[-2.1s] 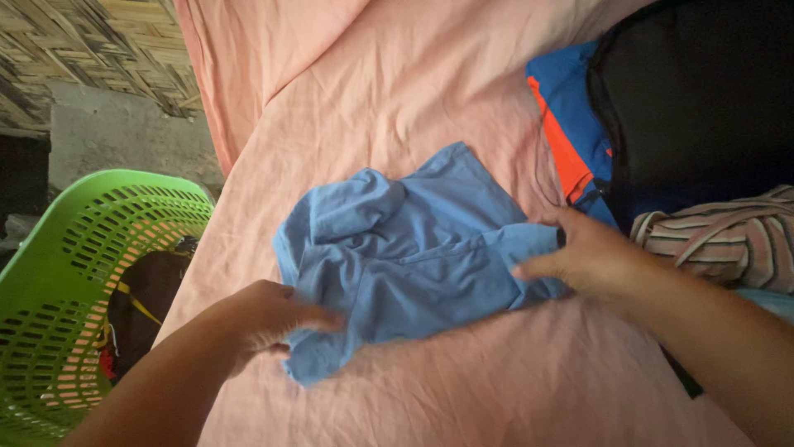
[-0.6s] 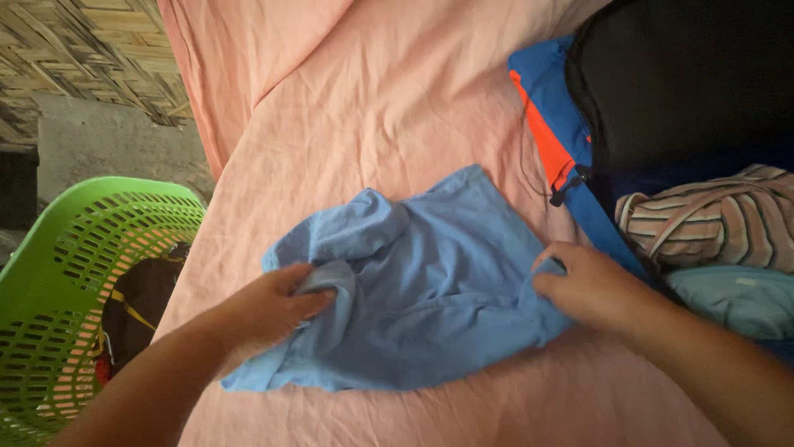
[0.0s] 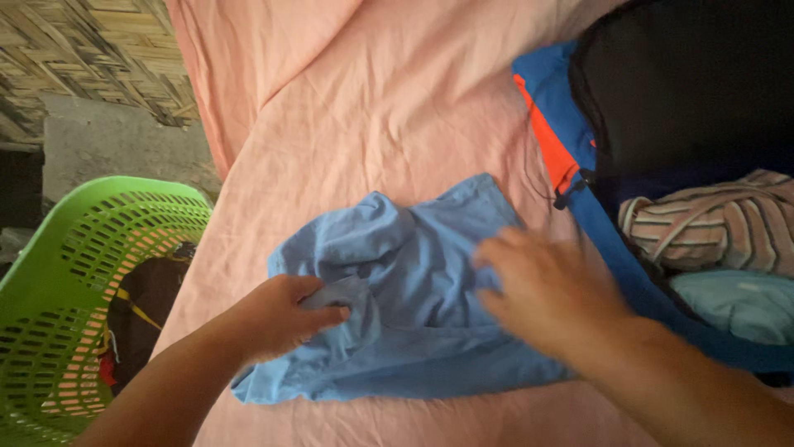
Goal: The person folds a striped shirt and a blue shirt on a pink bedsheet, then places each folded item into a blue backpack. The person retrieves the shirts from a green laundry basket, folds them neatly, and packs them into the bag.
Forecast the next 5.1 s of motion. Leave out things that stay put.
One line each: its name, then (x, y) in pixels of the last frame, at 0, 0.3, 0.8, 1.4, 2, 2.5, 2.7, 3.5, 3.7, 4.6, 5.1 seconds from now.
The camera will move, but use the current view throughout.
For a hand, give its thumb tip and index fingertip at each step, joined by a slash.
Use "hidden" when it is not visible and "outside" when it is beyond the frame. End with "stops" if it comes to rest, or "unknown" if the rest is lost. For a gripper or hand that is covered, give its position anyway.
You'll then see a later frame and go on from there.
blue T-shirt: (403, 310) (408, 300) (422, 315) (421, 317) (412, 288) (417, 284) (427, 295) (413, 299) (410, 300) (399, 301) (394, 300)
left hand: (348, 317)/(332, 320) (335, 345)/(355, 317) (301, 318)/(303, 309) (289, 298)/(284, 268) (427, 338)/(422, 328) (417, 328)/(417, 315) (425, 302)/(422, 295) (360, 232)/(358, 202) (363, 248)/(366, 224) (334, 194)/(343, 188) (345, 219)/(359, 214)
right hand: (482, 300)/(478, 260) (357, 334)/(337, 279) (372, 305)/(360, 286) (423, 314)/(417, 288) (523, 342)/(508, 325) (541, 316)/(521, 300) (525, 319)/(506, 287) (458, 252)/(442, 203) (453, 247)/(434, 193) (442, 241)/(441, 214) (378, 232)/(374, 191)

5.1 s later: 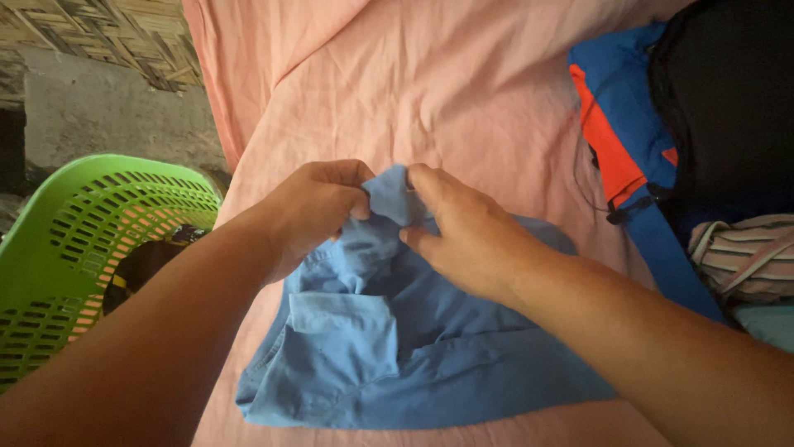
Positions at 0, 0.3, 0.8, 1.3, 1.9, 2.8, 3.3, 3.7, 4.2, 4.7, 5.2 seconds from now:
blue T-shirt: (422, 317) (418, 319) (417, 318) (420, 320) (410, 328) (440, 329) (447, 327) (452, 319) (433, 337) (424, 350) (437, 348)
left hand: (365, 216)/(382, 210) (356, 209)/(364, 200) (332, 208)/(333, 191) (370, 244)/(370, 222) (370, 229)/(385, 217) (374, 256)/(365, 240) (366, 239)/(363, 210) (418, 245)/(412, 222) (393, 282)/(406, 259) (370, 297)/(384, 279) (346, 337)/(348, 300)
right hand: (405, 234)/(402, 183) (411, 245)/(423, 214) (424, 205)/(423, 184) (405, 224)/(405, 211) (437, 263)/(411, 231) (496, 255)/(487, 229) (524, 254)/(531, 228) (532, 258)/(534, 232) (474, 320)/(434, 264) (441, 323)/(422, 295) (432, 370)/(416, 348)

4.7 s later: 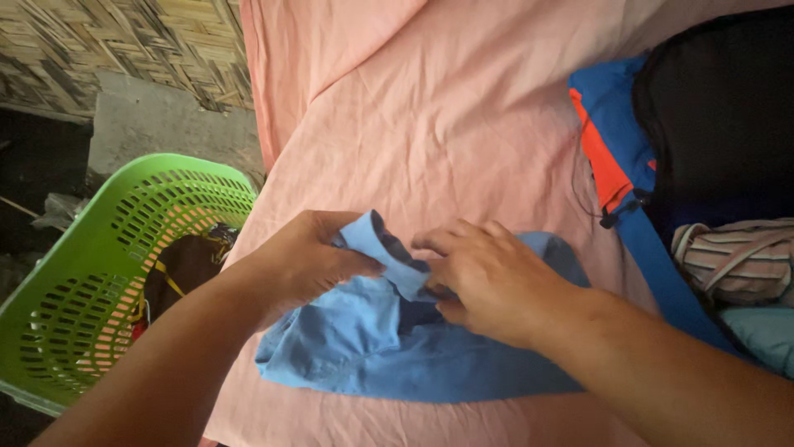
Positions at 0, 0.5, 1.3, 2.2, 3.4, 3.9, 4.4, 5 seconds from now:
blue T-shirt: (422, 325) (434, 327) (440, 327) (440, 344) (470, 356) (459, 359) (448, 338) (451, 344)
left hand: (379, 274)/(392, 262) (356, 311)/(360, 281) (347, 279)/(338, 276) (362, 266)/(337, 233) (483, 313)/(492, 280) (524, 311)/(531, 276) (537, 358)/(569, 321) (519, 338)/(540, 314)
right hand: (439, 306)/(424, 280) (428, 346)/(416, 325) (407, 299)/(405, 282) (524, 280)/(510, 264) (549, 270)/(556, 252) (553, 240)/(559, 249) (586, 275)/(578, 257) (571, 321)/(577, 278)

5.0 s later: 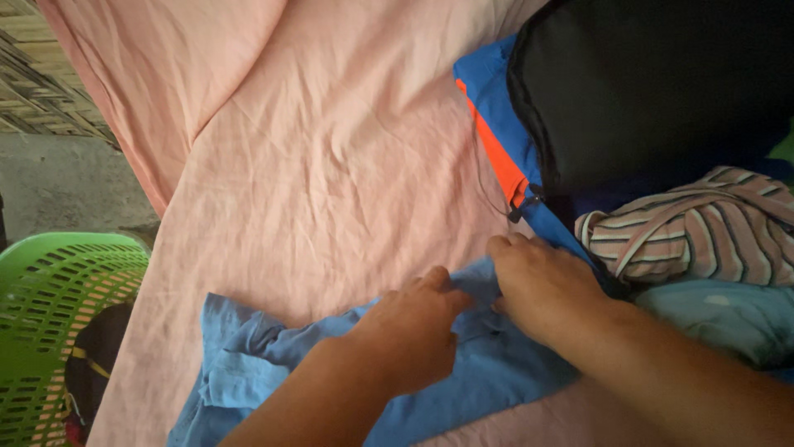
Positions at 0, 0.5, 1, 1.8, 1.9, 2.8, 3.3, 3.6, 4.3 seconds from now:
blue T-shirt: (385, 366) (387, 364) (377, 357) (352, 336) (351, 331) (330, 323) (321, 323) (321, 324) (331, 344)
left hand: (446, 345)/(467, 311) (434, 355)/(450, 331) (440, 353)/(458, 320) (449, 338)/(464, 312) (451, 334)/(463, 311) (466, 265)/(469, 272) (439, 285)/(436, 294) (421, 287)/(424, 293) (304, 305)/(309, 307)
right hand: (503, 308)/(501, 263) (501, 320)/(517, 275) (496, 314)/(503, 274) (476, 303)/(486, 284) (477, 306)/(493, 283) (458, 284)/(464, 241) (450, 294)/(451, 243) (458, 296)/(478, 277) (398, 302)/(423, 295)

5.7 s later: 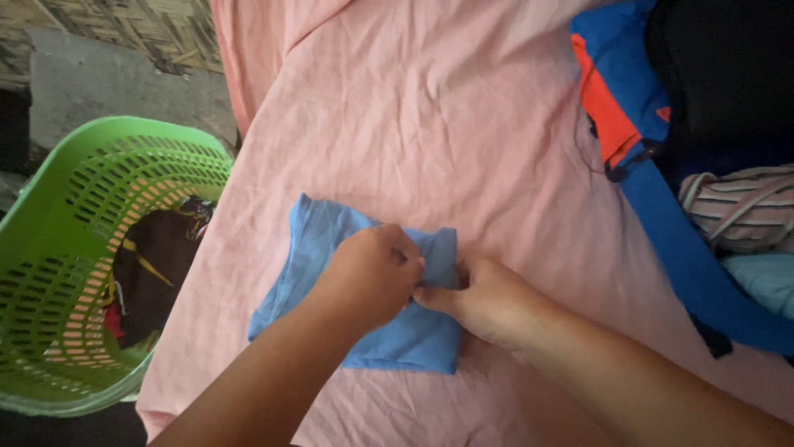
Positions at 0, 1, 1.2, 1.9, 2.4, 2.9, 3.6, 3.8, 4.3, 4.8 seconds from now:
blue T-shirt: (366, 288) (372, 284) (372, 288) (346, 292) (343, 285) (352, 282) (499, 209) (621, 175) outside outside
pink striped shirt: (742, 209) (742, 209) (742, 209) (742, 209) (742, 209) (742, 209) (742, 209) (742, 209) (742, 209) outside
left hand: (420, 261)/(413, 265) (389, 262)/(404, 258) (389, 265)/(403, 256) (384, 262)/(361, 280) (319, 244)/(324, 243) (327, 242)/(313, 253) (471, 198)/(491, 200) (545, 149)/(543, 151) outside outside
right hand: (418, 292)/(428, 292) (401, 269)/(425, 269) (395, 271)/(391, 278) (361, 288)/(369, 283) (352, 298)/(376, 284) (350, 299)/(363, 289) (476, 210)/(496, 171) (593, 188)/(617, 135) outside outside

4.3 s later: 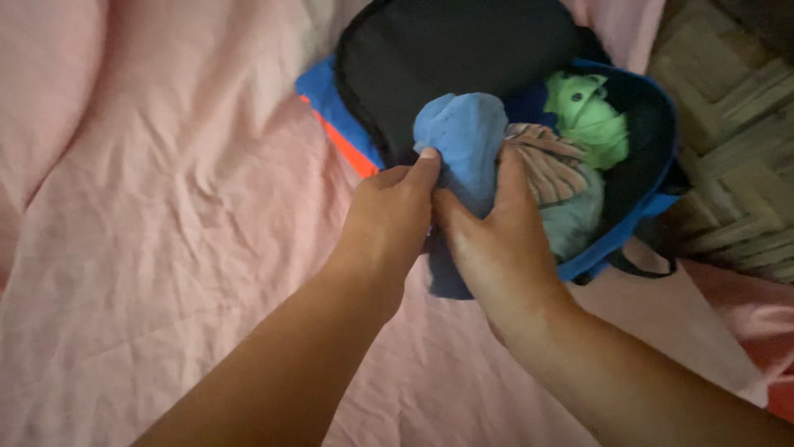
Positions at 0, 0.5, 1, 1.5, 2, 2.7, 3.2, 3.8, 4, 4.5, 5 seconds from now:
blue T-shirt: (462, 180) (597, 132) (610, 131) (600, 134) (594, 134) (609, 141) (619, 134) (616, 144) (621, 148) (619, 177) (596, 197)
pink striped shirt: (543, 164) (541, 147) (546, 149) (542, 151) (528, 169) (478, 200) (477, 189) (488, 187) (485, 187) (470, 157) (469, 160)
pale teal rolled garment: (573, 221) (573, 221) (573, 221) (573, 221) (573, 221) (581, 213) (583, 149) (580, 141) (582, 140) (570, 138) (566, 137)
left hand: (430, 154)/(446, 184) (519, 149)/(517, 119) (524, 198)/(513, 119) (544, 193)/(520, 131) (520, 218)/(498, 160) (559, 219)/(563, 176) (572, 206)/(577, 163) (562, 230)/(581, 168) (569, 202)/(587, 160) (538, 180)/(544, 118) (541, 186)/(550, 123)
right hand: (425, 182)/(456, 138) (575, 144)/(625, 91) (590, 135)/(628, 95) (578, 140)/(612, 100) (579, 137)/(623, 104) (594, 145)/(615, 127) (600, 139)/(624, 122) (598, 147)/(629, 130) (602, 152)/(633, 137) (608, 182)/(645, 158) (578, 179)/(612, 184)

